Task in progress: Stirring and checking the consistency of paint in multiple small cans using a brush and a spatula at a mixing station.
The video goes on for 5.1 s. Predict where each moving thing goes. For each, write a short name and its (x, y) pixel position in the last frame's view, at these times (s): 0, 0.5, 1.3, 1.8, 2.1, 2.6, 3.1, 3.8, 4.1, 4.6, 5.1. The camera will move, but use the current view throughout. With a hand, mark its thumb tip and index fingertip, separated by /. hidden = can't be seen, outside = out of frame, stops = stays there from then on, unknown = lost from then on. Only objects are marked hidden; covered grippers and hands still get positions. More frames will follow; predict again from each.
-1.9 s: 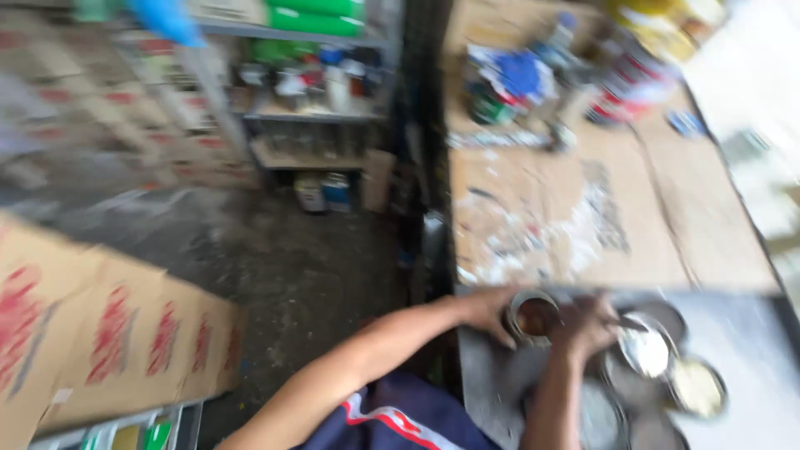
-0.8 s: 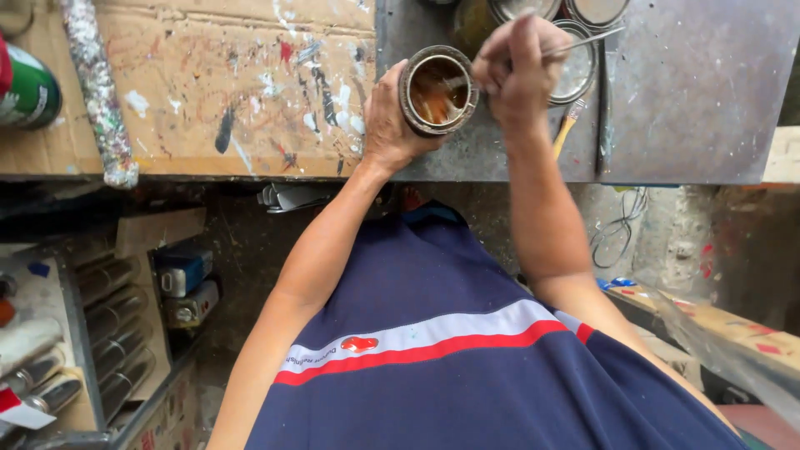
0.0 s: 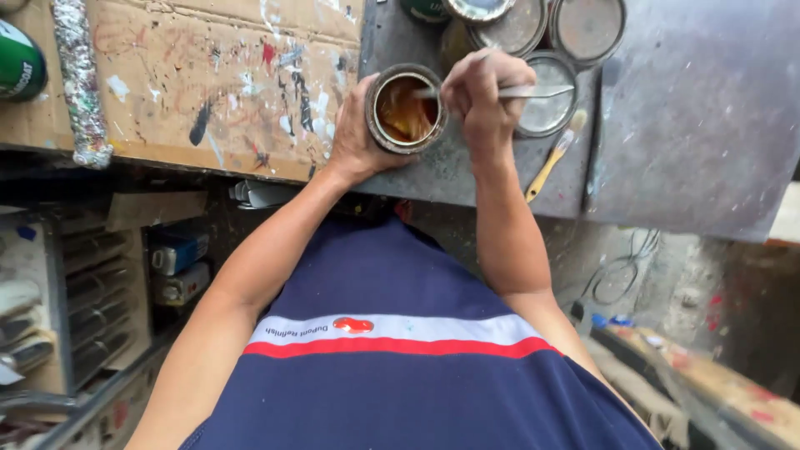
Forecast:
long metal spatula: (495, 93) (449, 95) (431, 111) (466, 93) (459, 97) (450, 103) (440, 116) (440, 118) (460, 97) (435, 114) (485, 97)
left hand: (419, 148)/(376, 70) (401, 145)/(394, 53) (396, 148)/(395, 56) (392, 149)/(396, 56) (392, 148)/(396, 56) (390, 150)/(406, 55) (389, 155)/(400, 60) stops
right hand: (465, 47)/(437, 84) (461, 54)/(427, 74) (452, 59)/(416, 90) (478, 45)/(436, 71) (466, 50)/(430, 84) (497, 60)/(448, 79) (463, 63)/(425, 92) (458, 64)/(420, 91) (486, 56)/(434, 80) (461, 59)/(422, 93) (488, 46)/(445, 77)

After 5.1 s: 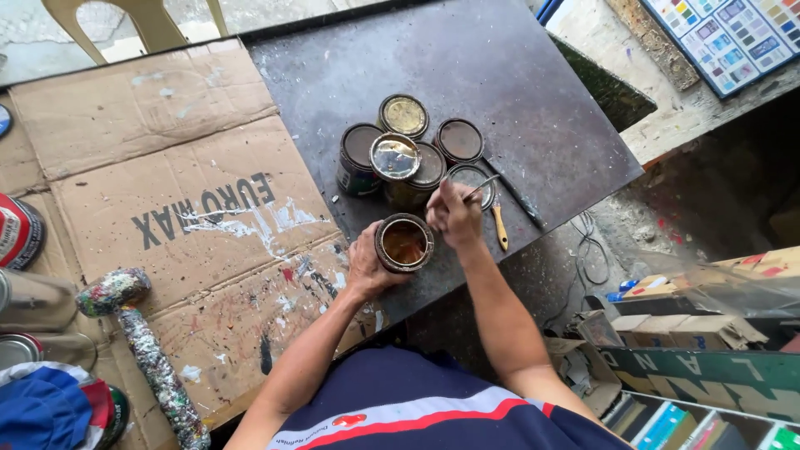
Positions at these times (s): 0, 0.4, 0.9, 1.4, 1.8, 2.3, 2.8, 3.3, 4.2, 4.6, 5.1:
long metal spatula: (455, 202) (457, 210) (439, 224) (448, 219) (444, 215) (433, 220) (429, 239) (440, 216) (473, 219) (440, 222) (436, 234)
right hand: (439, 179)/(424, 208) (444, 183)/(422, 209) (434, 198)/(416, 225) (429, 204)/(420, 230) (430, 196)/(421, 222) (436, 201)/(414, 220) (415, 208)/(408, 239) (417, 202)/(414, 228) (489, 206)/(452, 218) (464, 224)/(424, 221) (473, 224)/(418, 232)

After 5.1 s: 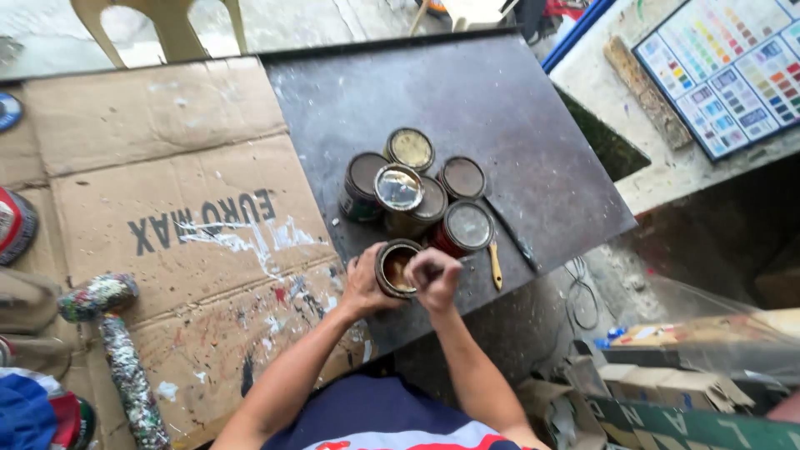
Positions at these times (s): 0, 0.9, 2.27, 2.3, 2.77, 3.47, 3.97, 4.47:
long metal spatula: (432, 269) (434, 265) (429, 251) (425, 250) (430, 242) (437, 229) (430, 254) (422, 256)
right hand: (469, 262)/(415, 265) (470, 256)/(418, 270) (454, 235)/(411, 247) (450, 236)/(409, 245) unknown

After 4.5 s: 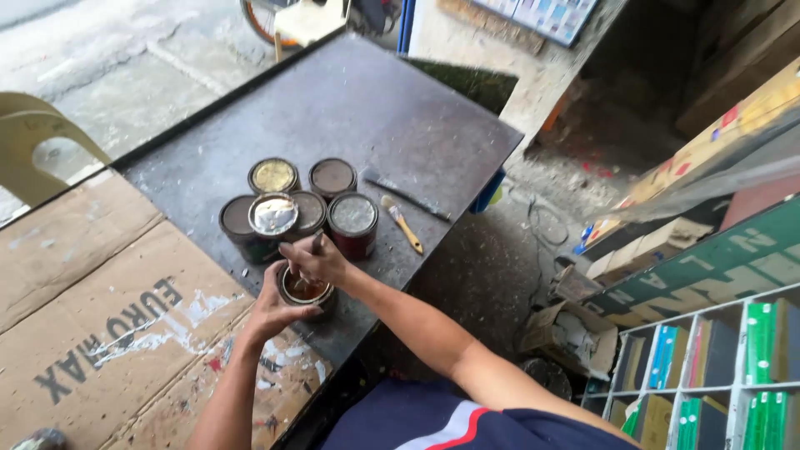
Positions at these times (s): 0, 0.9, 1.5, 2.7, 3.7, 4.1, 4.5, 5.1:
long metal spatula: (309, 259) (323, 254) (323, 230) (311, 249) (319, 223) (305, 269) (316, 281) (319, 258)
right hand: (281, 240)/(291, 265) (292, 231)/(299, 260) (293, 216)/(298, 248) (277, 235)/(289, 261) (317, 192)/(311, 204) (299, 258)/(290, 270) (315, 278)/(298, 282) (311, 248)/(297, 268)

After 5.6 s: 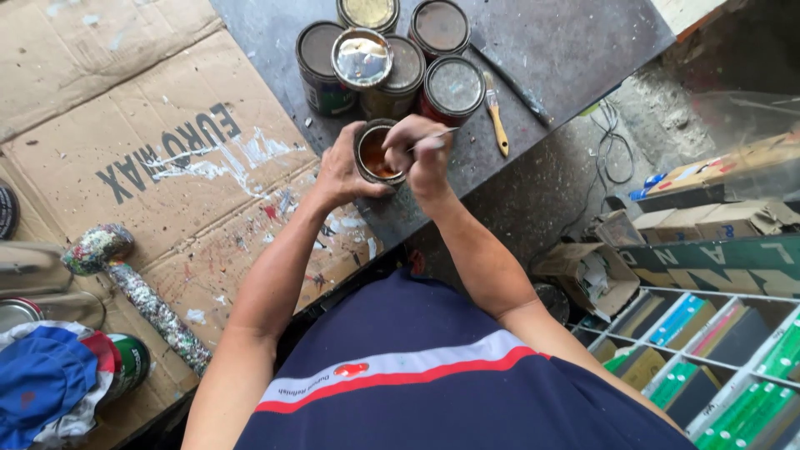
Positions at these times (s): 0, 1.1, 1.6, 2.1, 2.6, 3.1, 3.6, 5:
long metal spatula: (419, 144) (412, 124) (406, 114) (402, 123) (403, 118) (395, 122) (402, 113) (438, 88)
right hand: (414, 135)/(382, 141) (431, 105)/(394, 121) (435, 99)/(392, 122) (424, 95)/(388, 119) (421, 92)/(386, 113) (403, 95)/(378, 119) (412, 92)/(384, 116) (520, 15)/(473, 57)

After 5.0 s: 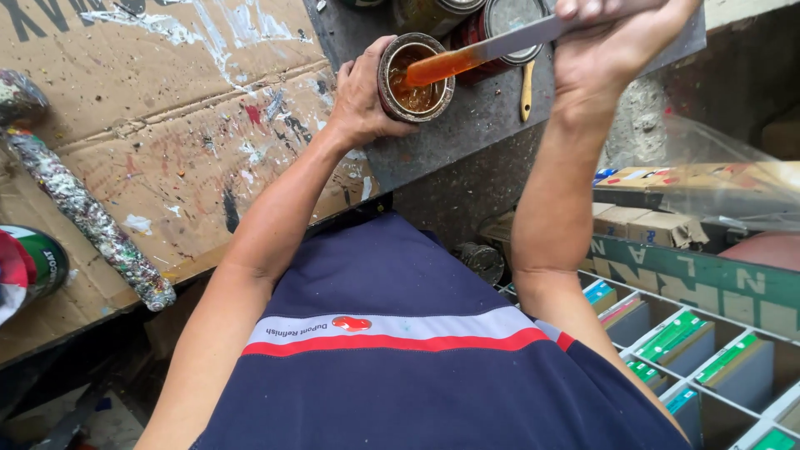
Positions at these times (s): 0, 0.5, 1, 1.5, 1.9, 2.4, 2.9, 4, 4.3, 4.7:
open can of amber paint: (415, 79) (415, 76) (415, 82) (416, 79) (415, 80) (418, 98) (451, 62) (422, 55) (428, 66) (430, 72)
long metal spatula: (531, 35) (491, 47) (494, 42) (475, 51) (544, 38) (478, 138) (559, 188) (547, 135) (589, 161) (576, 177)
left hand: (414, 127)/(393, 39) (414, 126)/(394, 36) (412, 127)/(393, 36) (414, 128)/(394, 40) (415, 128)/(394, 40) (421, 142)/(400, 53) (451, 117)/outside (426, 109)/outside (425, 117)/(395, 3) (427, 122)/(405, 11)
right hand: outside/(591, 11) (561, 12)/(478, 37) (544, 5)/(463, 26) outside/(470, 32) (694, 8)/(593, 4) (472, 132)/(468, 118) (533, 210)/(544, 205) (525, 152)/(532, 149) (545, 157)/(562, 155) (544, 182)/(572, 184)

